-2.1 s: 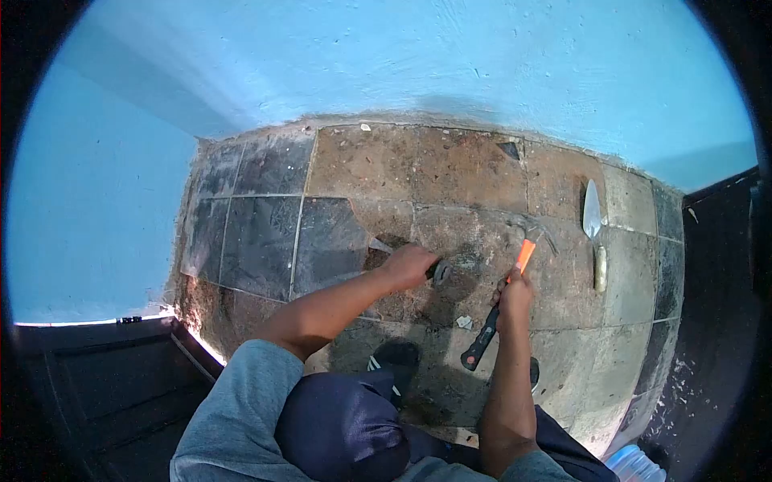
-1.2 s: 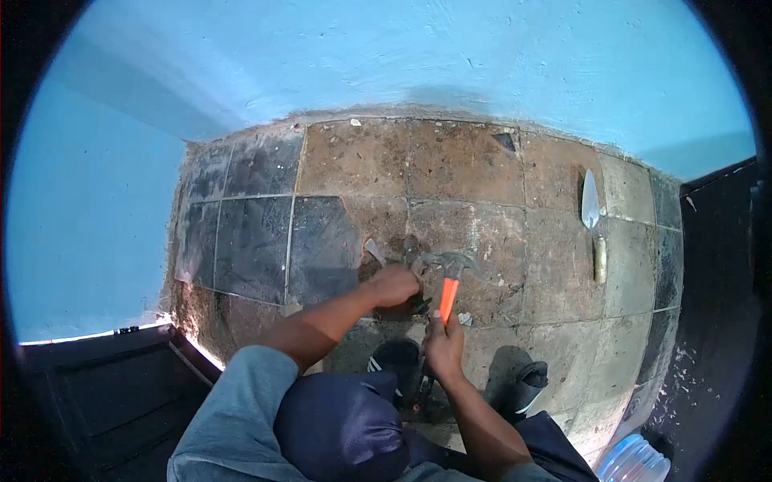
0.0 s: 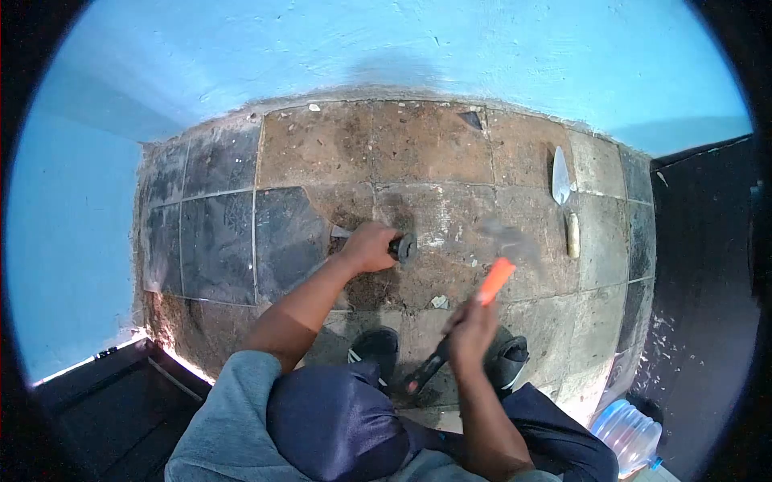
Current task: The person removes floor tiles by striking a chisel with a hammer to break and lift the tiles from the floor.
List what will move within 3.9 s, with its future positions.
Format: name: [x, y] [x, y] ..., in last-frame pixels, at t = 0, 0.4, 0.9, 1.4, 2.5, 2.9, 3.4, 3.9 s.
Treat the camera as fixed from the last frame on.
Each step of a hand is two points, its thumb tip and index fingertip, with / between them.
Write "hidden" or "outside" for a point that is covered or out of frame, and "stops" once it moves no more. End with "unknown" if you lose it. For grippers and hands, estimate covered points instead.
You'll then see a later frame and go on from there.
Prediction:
claw hammer with orange and black handle: [478, 306] [433, 312] [582, 169] [542, 244] [514, 278] [507, 287] [513, 245] [519, 226]
steel chisel with round hand guard: [374, 241] [372, 237] [387, 271] [404, 193] [396, 289] [388, 287] [373, 272] [373, 268]
left hand: [395, 256]/[397, 241] [397, 249]/[398, 234] [406, 285]/[411, 271] [433, 204]/[426, 192] [419, 292]/[416, 280] [411, 286]/[404, 278] [397, 258]/[386, 248] [396, 255]/[385, 249]
right hand: [485, 293]/[471, 304] [432, 301]/[424, 314] [575, 155]/[572, 174] [530, 242]/[535, 245] [493, 274]/[503, 275] [489, 277]/[496, 282] [508, 232]/[504, 245] [513, 215]/[509, 229]

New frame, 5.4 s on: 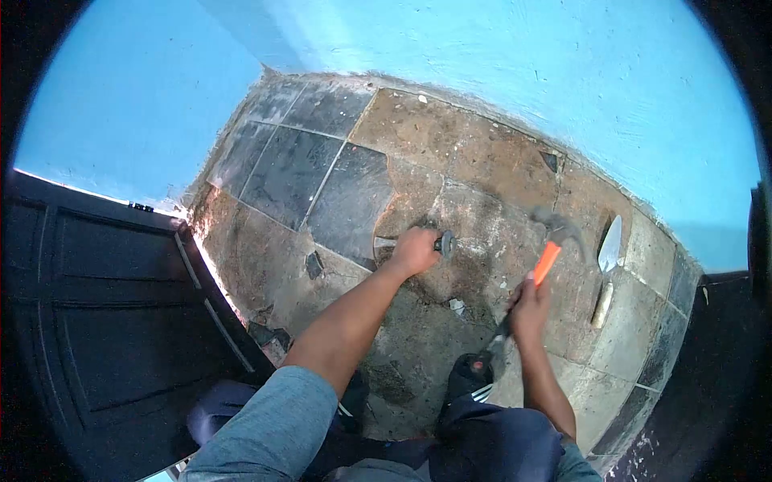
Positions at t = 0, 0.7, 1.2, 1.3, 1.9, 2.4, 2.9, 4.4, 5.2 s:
claw hammer with orange and black handle: [532, 287] [532, 303] [487, 319] [478, 321] [476, 320] [561, 294] [513, 300] [517, 316] [490, 324]
left hand: [435, 253]/[435, 244] [436, 250]/[432, 241] [435, 263]/[436, 254] [434, 269]/[438, 259] [432, 254]/[436, 244] [436, 248]/[438, 238] [437, 250]/[434, 241] stops
right hand: [530, 273]/[522, 283] [531, 291]/[530, 291] [481, 323]/[475, 320] [466, 335]/[459, 334] [474, 321]/[467, 320] [561, 281]/[554, 290] [508, 287]/[506, 296] [515, 302]/[512, 309] [485, 311]/[482, 316]

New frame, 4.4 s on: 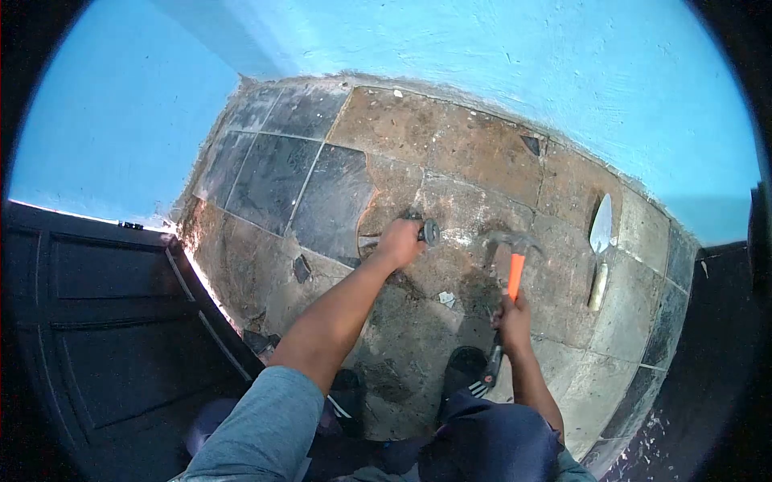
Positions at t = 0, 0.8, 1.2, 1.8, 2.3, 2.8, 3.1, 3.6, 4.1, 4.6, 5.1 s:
claw hammer with orange and black handle: [509, 305] [482, 315] [487, 313] [490, 275] [488, 299] stops
steel chisel with round hand guard: [399, 236] [399, 241] [399, 242] [399, 236] [400, 284] [384, 274] [376, 304] [406, 235] [408, 212] [403, 264] [407, 220]
left hand: [422, 245]/[416, 236] [422, 249]/[419, 240] [423, 246]/[419, 237] [420, 236]/[413, 229] [425, 288]/[423, 282] [406, 267]/[400, 251] [384, 316]/[380, 308] [419, 250]/[429, 237] [419, 228]/[429, 211] [419, 277]/[423, 269] [425, 235]/[426, 227]
right hand: [505, 290]/[503, 297] [475, 302]/[473, 307] [482, 300]/[479, 308] [493, 262]/[492, 270] [485, 289]/[482, 300] stops

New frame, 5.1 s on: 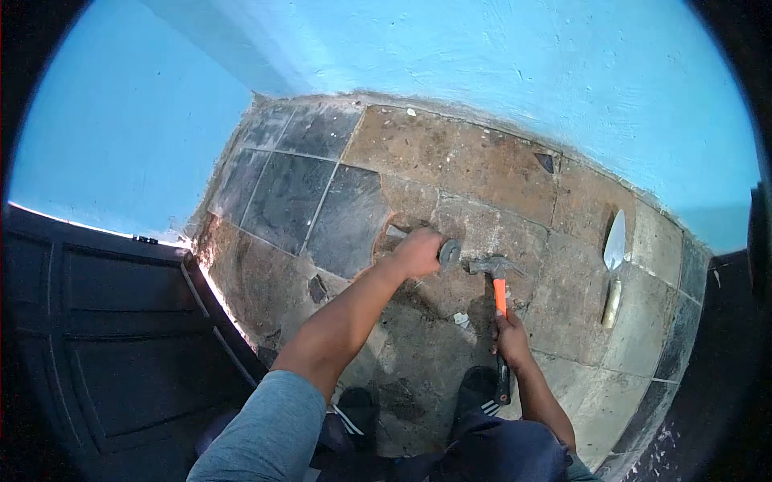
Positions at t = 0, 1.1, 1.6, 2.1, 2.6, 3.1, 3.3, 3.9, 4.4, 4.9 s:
claw hammer with orange and black handle: [502, 322] [540, 299] [513, 313] [525, 311] [487, 311] [516, 320] [508, 321] [586, 314] [515, 318] [521, 321]
steel chisel with round hand guard: [422, 242] [423, 228] [428, 244] [429, 235] [429, 234] [423, 253] [419, 250] [418, 253] stops
left hand: [440, 257]/[441, 249] [442, 240]/[445, 227] [446, 258]/[448, 250] [444, 251]/[447, 242] [441, 253]/[449, 244] [436, 268]/[443, 257] [433, 267]/[441, 255] [431, 268]/[436, 256] [432, 271]/[436, 260] [430, 271]/[434, 262]
right hand: [498, 311]/[494, 320] [531, 289]/[531, 291] [507, 298]/[506, 298] [522, 297]/[518, 303] [481, 300]/[482, 303] [511, 305]/[504, 308] [508, 308]/[502, 317] [599, 305]/[583, 308] [513, 305]/[505, 314] [522, 306]/[513, 315]

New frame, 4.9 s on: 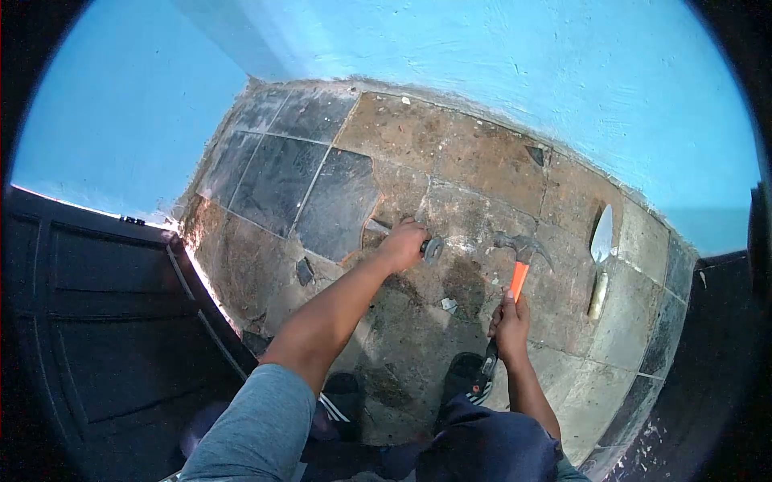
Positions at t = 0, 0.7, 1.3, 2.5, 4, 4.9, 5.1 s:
claw hammer with orange and black handle: [510, 305] [462, 316] [495, 316] [468, 309] [468, 299] [492, 315] [490, 315]
left hand: [420, 255]/[424, 246] [420, 250]/[425, 240] [418, 261]/[425, 248] [419, 249]/[427, 235] [423, 241]/[420, 231] [426, 250]/[424, 243] [427, 252]/[425, 245]
right hand: [511, 290]/[502, 300] [469, 306]/[469, 311] [496, 300]/[488, 313] [465, 295]/[459, 307] [477, 283]/[471, 290] [493, 299]/[485, 311] [495, 298]/[485, 308]

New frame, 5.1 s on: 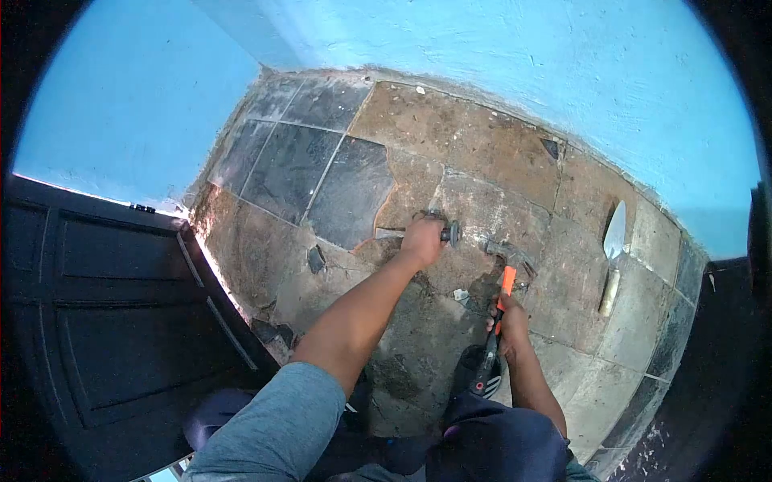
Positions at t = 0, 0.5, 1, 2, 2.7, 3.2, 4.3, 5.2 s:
claw hammer with orange and black handle: [502, 307] [601, 290] [505, 304] [545, 315] [548, 296] [538, 309] [473, 319] [501, 317]
steel chisel with round hand guard: [419, 234] [417, 233] [417, 248] [415, 250] [416, 239] [414, 243] [416, 241] [407, 235]
left hand: [440, 241]/[439, 235] [440, 239]/[438, 233] [437, 261]/[438, 253] [431, 264]/[435, 258] [436, 252]/[437, 237] [439, 258]/[441, 240] [436, 250]/[440, 241] [421, 242]/[425, 234]
right hand: [508, 290]/[497, 300] [607, 277]/[591, 277] [507, 285]/[499, 296] [546, 302]/[536, 308] [546, 285]/[533, 296] [541, 297]/[531, 306] [475, 306]/[467, 319] [496, 305]/[493, 314]

